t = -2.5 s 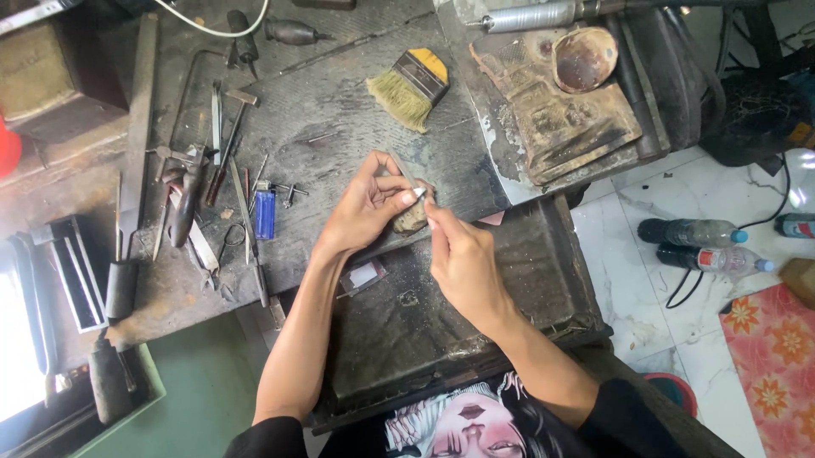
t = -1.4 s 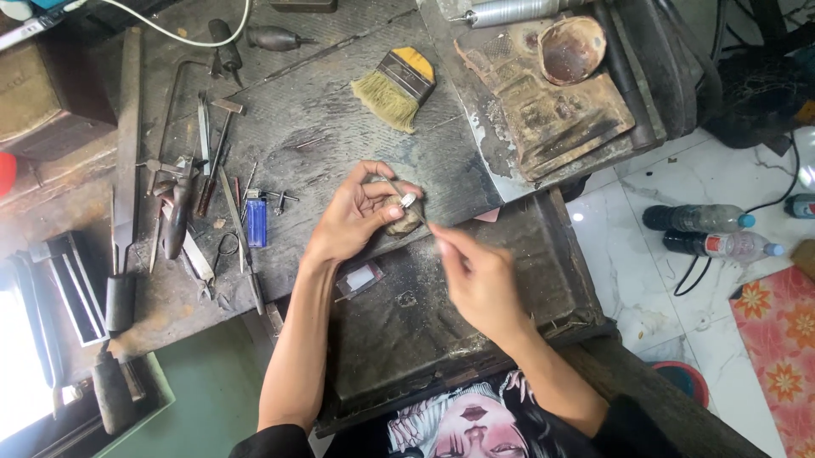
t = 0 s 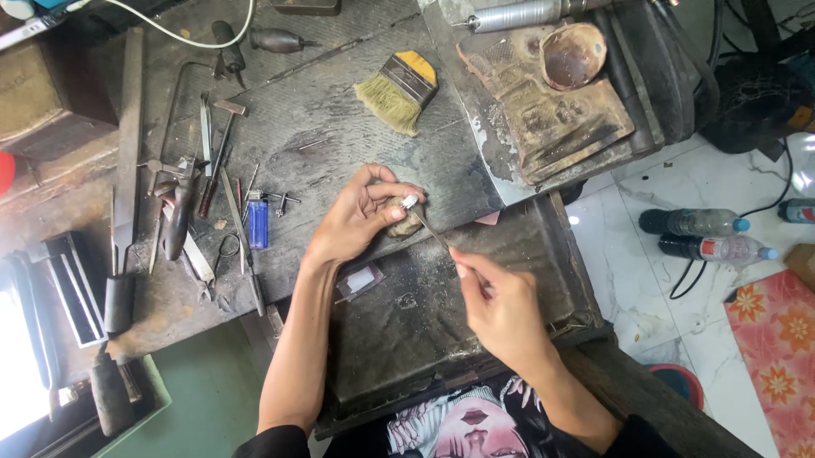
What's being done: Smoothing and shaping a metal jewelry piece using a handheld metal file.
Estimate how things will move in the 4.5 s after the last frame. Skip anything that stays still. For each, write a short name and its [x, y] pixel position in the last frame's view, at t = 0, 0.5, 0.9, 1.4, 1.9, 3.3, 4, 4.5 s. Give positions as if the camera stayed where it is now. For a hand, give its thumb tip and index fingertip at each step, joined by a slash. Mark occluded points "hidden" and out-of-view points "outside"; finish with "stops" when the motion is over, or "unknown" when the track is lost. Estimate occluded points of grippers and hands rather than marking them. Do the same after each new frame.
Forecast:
slim metal hand file: [437, 237] [427, 220] [432, 224] [419, 211] [420, 214] [438, 238] [425, 220] [435, 240]
right hand: [463, 273]/[444, 255] [450, 249]/[432, 235] [458, 256]/[440, 244] [439, 235]/[421, 217] [441, 242]/[424, 227] [469, 281]/[453, 264] [446, 250]/[431, 236] [457, 283]/[448, 255]

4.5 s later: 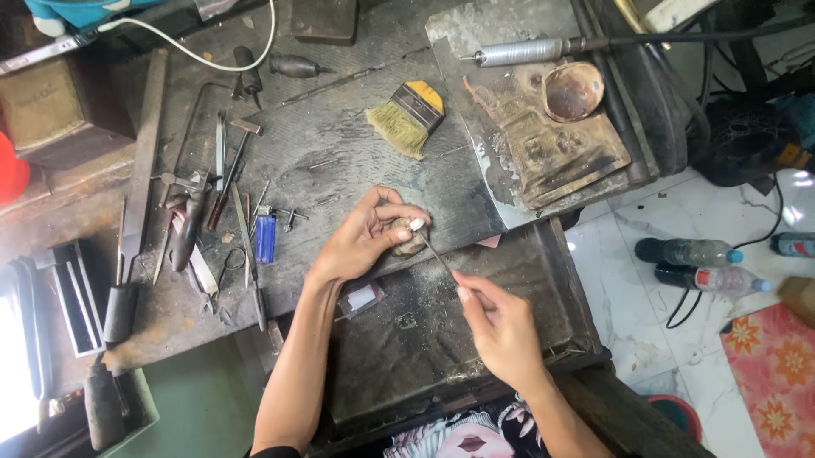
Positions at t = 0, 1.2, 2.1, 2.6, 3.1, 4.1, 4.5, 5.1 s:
slim metal hand file: [439, 258] [429, 241] [432, 233] [431, 241] [431, 242] [433, 244] [434, 249] [440, 255]
right hand: [459, 301]/[451, 274] [452, 273]/[436, 254] [457, 259]/[440, 239] [457, 271]/[439, 256] [458, 269]/[441, 256] [458, 273]/[449, 254] [458, 284]/[451, 262] [465, 290]/[450, 274]

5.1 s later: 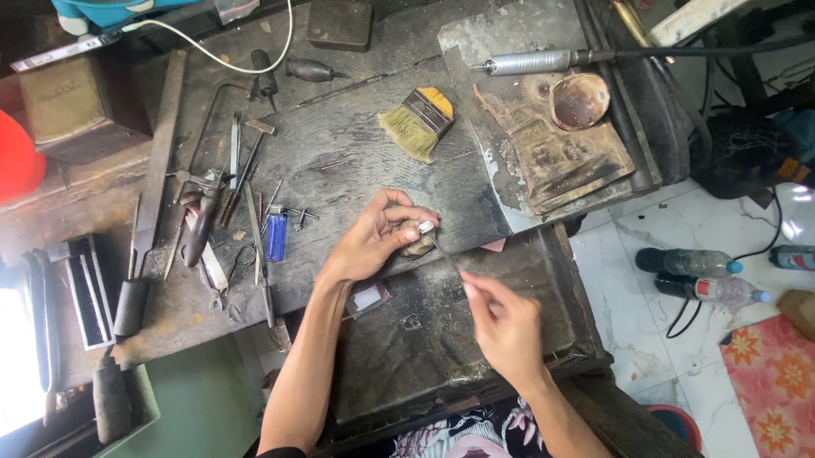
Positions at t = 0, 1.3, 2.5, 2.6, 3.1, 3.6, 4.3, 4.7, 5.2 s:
slim metal hand file: [447, 257] [447, 251] [454, 261] [443, 244] [434, 233] [433, 235] [438, 242] [439, 246] [432, 232]
right hand: [471, 292]/[457, 276] [469, 280]/[455, 267] [477, 297]/[466, 286] [462, 269]/[450, 257] [448, 250]/[434, 237] [443, 252]/[433, 242] [453, 265]/[443, 254] [455, 268]/[446, 259] [444, 253]/[433, 242]

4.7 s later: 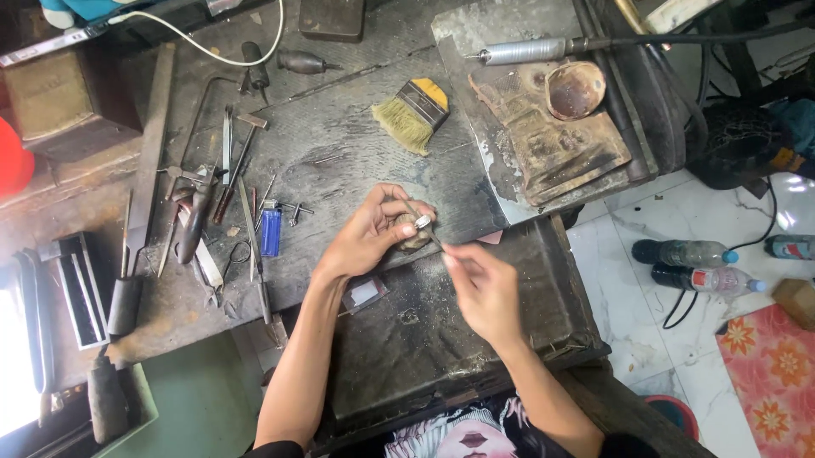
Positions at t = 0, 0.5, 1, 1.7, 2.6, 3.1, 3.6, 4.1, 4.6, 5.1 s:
slim metal hand file: [433, 238] [426, 224] [430, 231] [430, 227] [432, 228] [430, 226] [437, 236] [447, 251] [443, 241] [435, 227]
right hand: [449, 260]/[440, 251] [438, 245]/[427, 235] [445, 255]/[434, 242] [446, 246]/[434, 234] [447, 248]/[435, 241] [446, 245]/[432, 235] [454, 266]/[440, 257] [472, 294]/[467, 272] [464, 272]/[454, 261] [448, 247]/[437, 243]

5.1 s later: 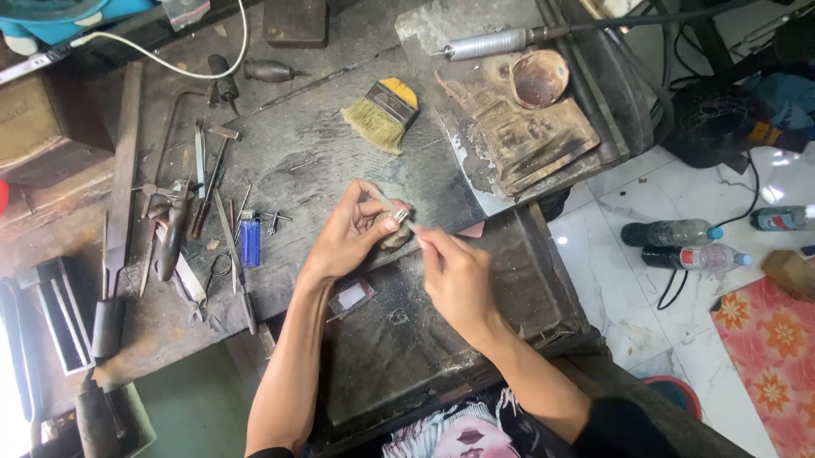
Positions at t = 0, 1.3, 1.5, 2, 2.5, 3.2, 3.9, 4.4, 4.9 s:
slim metal hand file: [409, 224] [408, 223] [421, 247] [423, 251] [414, 234] [415, 229] [402, 216] [402, 219] [413, 233]
left hand: [395, 224]/[382, 204] [400, 225]/[383, 201] [395, 224]/[377, 204] [395, 225]/[380, 201] [397, 225]/[381, 201] [394, 221]/[398, 194] [396, 216]/[370, 180] [398, 219]/[369, 183] [397, 222]/[370, 188]
right hand: [423, 243]/[412, 239] [421, 243]/[407, 234] [443, 288]/[435, 267] [448, 287]/[436, 277] [435, 261]/[422, 251] [446, 253]/[425, 236] [423, 235]/[403, 224] [425, 243]/[405, 230] [442, 268]/[422, 256]

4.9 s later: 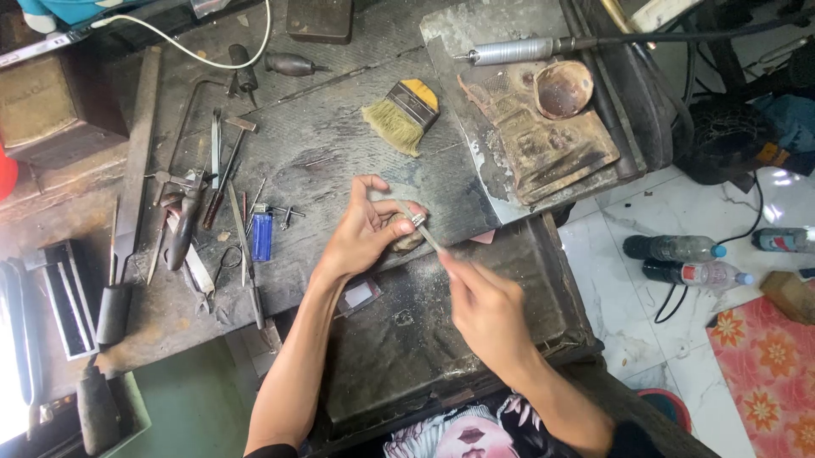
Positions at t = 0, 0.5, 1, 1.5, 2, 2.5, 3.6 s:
slim metal hand file: [428, 237] [438, 252] [437, 245] [425, 227] [417, 219] [420, 221] [445, 245]
right hand: [455, 273]/[436, 261] [469, 300]/[458, 277] [465, 279]/[445, 270] [449, 257]/[431, 250] [439, 246]/[422, 239] [442, 246]/[428, 242] [472, 272]/[460, 265]

